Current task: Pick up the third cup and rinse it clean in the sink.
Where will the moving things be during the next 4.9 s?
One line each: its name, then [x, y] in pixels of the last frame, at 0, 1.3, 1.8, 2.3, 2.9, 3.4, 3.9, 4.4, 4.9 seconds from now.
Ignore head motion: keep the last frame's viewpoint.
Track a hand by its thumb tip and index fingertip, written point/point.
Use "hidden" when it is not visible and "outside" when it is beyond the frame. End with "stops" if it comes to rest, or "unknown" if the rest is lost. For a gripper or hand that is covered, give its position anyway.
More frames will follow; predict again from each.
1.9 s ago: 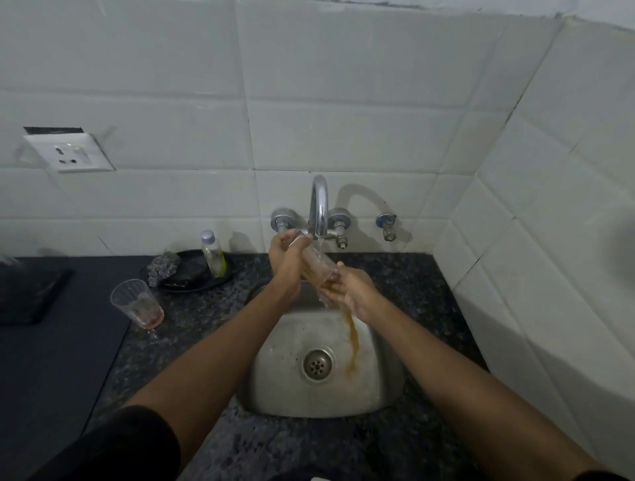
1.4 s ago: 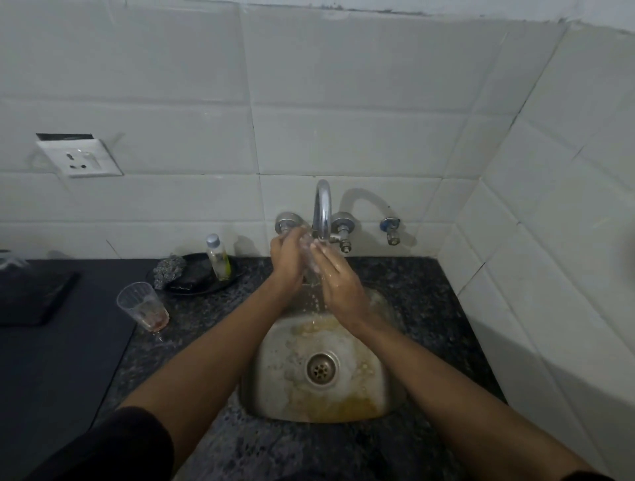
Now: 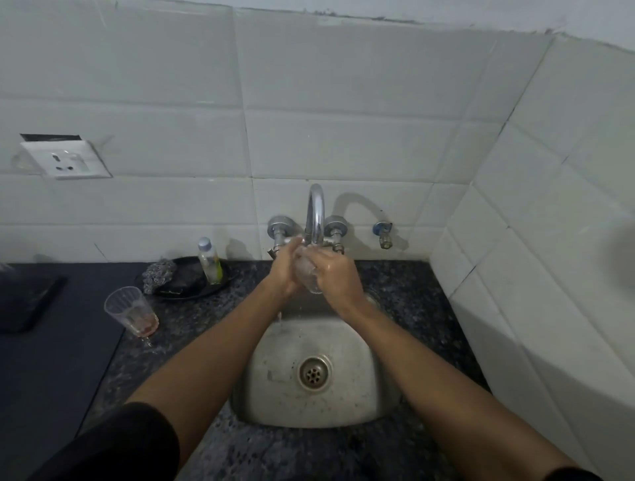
clear drinking glass: [308, 268] [309, 266] [309, 274] [310, 270] [309, 276] [331, 270] [331, 274] [326, 276] [333, 275]
left hand: [306, 243]/[321, 254] [312, 239]/[321, 252] [315, 251]/[317, 259] [307, 247]/[317, 256] [308, 242]/[318, 244] [316, 273]/[325, 249] [309, 282]/[322, 252] stops
right hand: [308, 262]/[303, 249] [321, 262]/[317, 255] [309, 278]/[307, 260] [312, 273]/[309, 254] [309, 296]/[302, 252] [320, 286]/[324, 275] [315, 292]/[330, 269] [312, 293]/[323, 266] [314, 294]/[328, 273]

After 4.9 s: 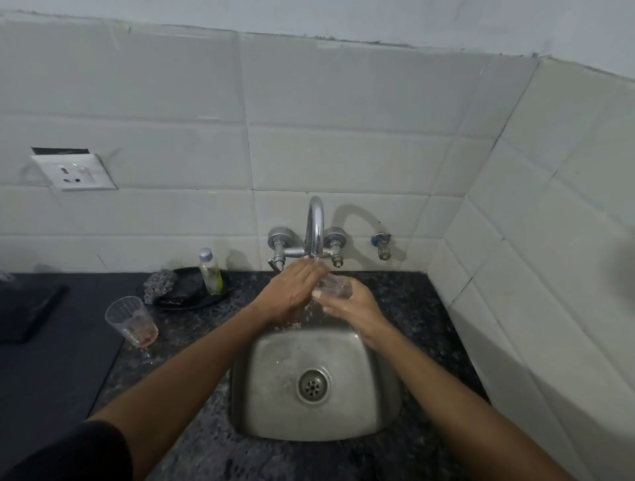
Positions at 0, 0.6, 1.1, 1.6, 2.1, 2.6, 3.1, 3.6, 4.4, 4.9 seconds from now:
clear drinking glass: [331, 286] [329, 291] [326, 289] [317, 286] [307, 295] [307, 286] [309, 290] [309, 282] [306, 283] [309, 276]
left hand: [312, 291]/[326, 268] [316, 290]/[326, 267] [312, 290]/[322, 272] [320, 298]/[324, 271] [320, 277]/[327, 281] [309, 275]/[323, 280] [307, 274]/[321, 281] [314, 273]/[323, 273] [307, 275]/[316, 277] [307, 274]/[316, 273]
right hand: [313, 304]/[327, 284] [315, 307]/[330, 275] [312, 306]/[325, 287] [318, 304]/[319, 270] [324, 304]/[301, 276] [326, 295]/[316, 295] [327, 289]/[327, 292] [327, 288]/[324, 290] [321, 290]/[320, 289] [306, 292]/[312, 281]

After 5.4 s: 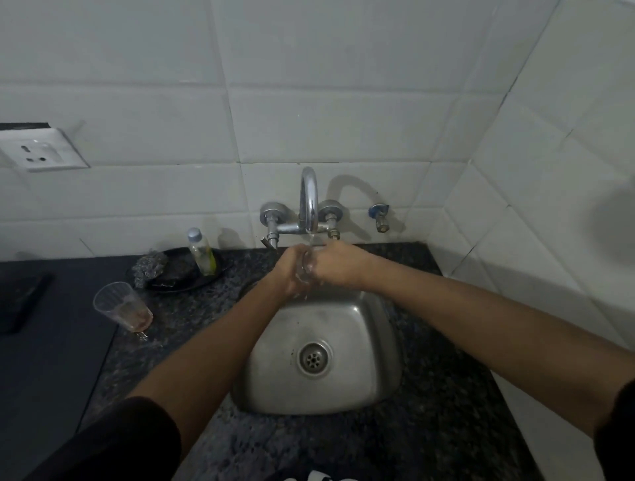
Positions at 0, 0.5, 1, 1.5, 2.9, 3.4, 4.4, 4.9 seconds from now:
left hand: [308, 249]/[323, 253] [311, 250]/[321, 252] [300, 244]/[314, 250] [299, 243]/[297, 245] [276, 254]/[261, 251] [272, 246]/[269, 249] [273, 260]/[267, 257] [269, 275]/[264, 266]
right hand: [325, 271]/[320, 269] [319, 273]/[316, 271] [298, 278]/[296, 273] [306, 265]/[312, 270] [296, 292]/[309, 260] [302, 293]/[313, 260] [296, 294]/[306, 263] [287, 292]/[302, 265]

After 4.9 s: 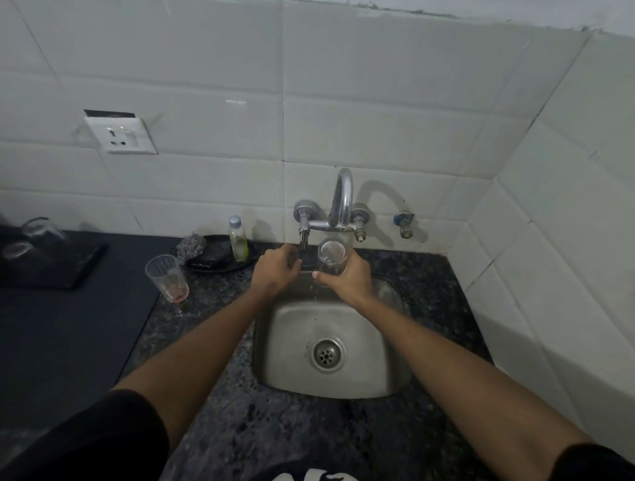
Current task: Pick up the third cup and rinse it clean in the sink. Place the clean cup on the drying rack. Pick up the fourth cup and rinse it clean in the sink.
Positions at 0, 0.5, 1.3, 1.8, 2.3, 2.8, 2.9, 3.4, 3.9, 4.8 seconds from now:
clear drinking glass: [331, 261] [332, 262] [267, 265] [90, 249] [68, 234] [70, 238] [70, 238] [65, 238] [71, 242] [71, 242]
left hand: [300, 261]/[296, 253] [296, 261]/[289, 251] [218, 289]/[220, 281] [61, 307]/[57, 302] [63, 298]/[29, 297] [66, 298]/[29, 296] [66, 298]/[29, 296] [65, 298]/[29, 296] [65, 298]/[30, 295] [162, 312]/[148, 299]
right hand: [315, 277]/[330, 255] [313, 278]/[332, 259] [248, 281]/[263, 263] [59, 266]/[93, 249] [52, 252]/[69, 232] [58, 253]/[72, 234] [58, 253]/[72, 234] [56, 255]/[67, 234] [76, 259]/[90, 230] [155, 286]/[172, 257]

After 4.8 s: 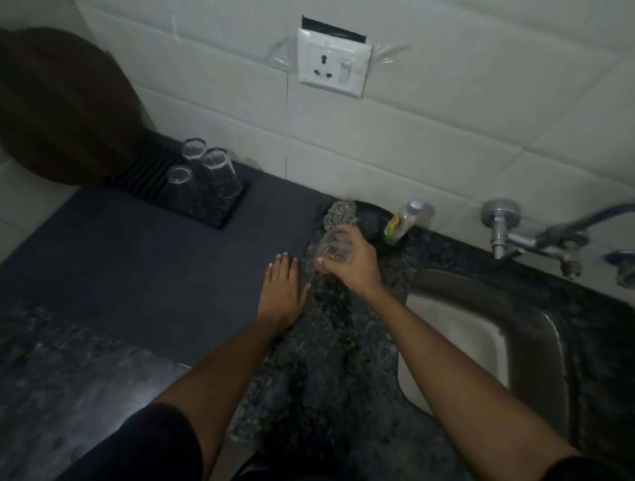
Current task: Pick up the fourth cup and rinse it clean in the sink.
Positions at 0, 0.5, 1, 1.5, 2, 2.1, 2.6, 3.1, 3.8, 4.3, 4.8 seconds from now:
clear ribbed drinking glass: [334, 249] [468, 298] [567, 299] [576, 293] [582, 294] [579, 294] [555, 291] [556, 290] [559, 286] [546, 289] [549, 287]
chrome tap lever handle: [504, 258] [504, 258] [509, 254] [507, 251] [506, 252] [514, 255] [547, 269] stops
left hand: [307, 283]/[291, 261] [406, 297]/[394, 274] [517, 256]/[494, 260] [506, 250]/[491, 263] [498, 249]/[495, 261] [503, 252]/[507, 265] [566, 274]/[584, 296] [554, 272]/[590, 294] [559, 267]/[585, 291] [546, 266]/[566, 283] [541, 264]/[563, 284]
right hand: [319, 264]/[338, 231] [455, 308]/[487, 287] [568, 303]/[597, 281] [576, 297]/[611, 281] [579, 299]/[617, 287] [575, 299]/[612, 284] [562, 311]/[586, 279] [568, 318]/[553, 298] [574, 305]/[556, 297] [560, 320]/[546, 303] [577, 302]/[557, 307]

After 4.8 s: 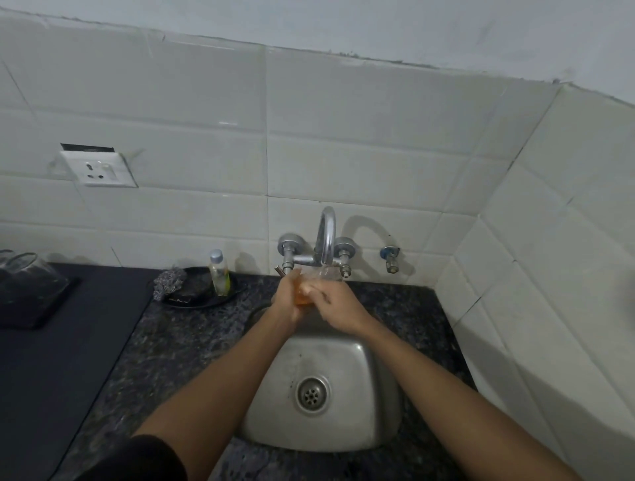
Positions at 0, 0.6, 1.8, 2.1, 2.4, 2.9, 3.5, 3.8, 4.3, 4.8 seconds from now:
clear ribbed drinking glass: [314, 286] [316, 284] [306, 287] [303, 273] [308, 278] [321, 291] [312, 286] [312, 288] stops
left hand: [300, 270]/[320, 280] [302, 268]/[316, 278] [299, 266]/[278, 262] [308, 255]/[286, 243] [308, 248]/[285, 248] [323, 261]/[327, 271] [307, 253]/[328, 269] [308, 258]/[320, 274] [319, 264]/[324, 278] [311, 259]/[320, 270]
right hand: [308, 287]/[305, 297] [309, 280]/[301, 286] [333, 296]/[330, 290] [323, 296]/[326, 275] [325, 292]/[321, 263] [327, 291]/[322, 270] [326, 282]/[320, 265] [321, 284]/[317, 264] [314, 300]/[307, 285] [316, 290]/[313, 273]

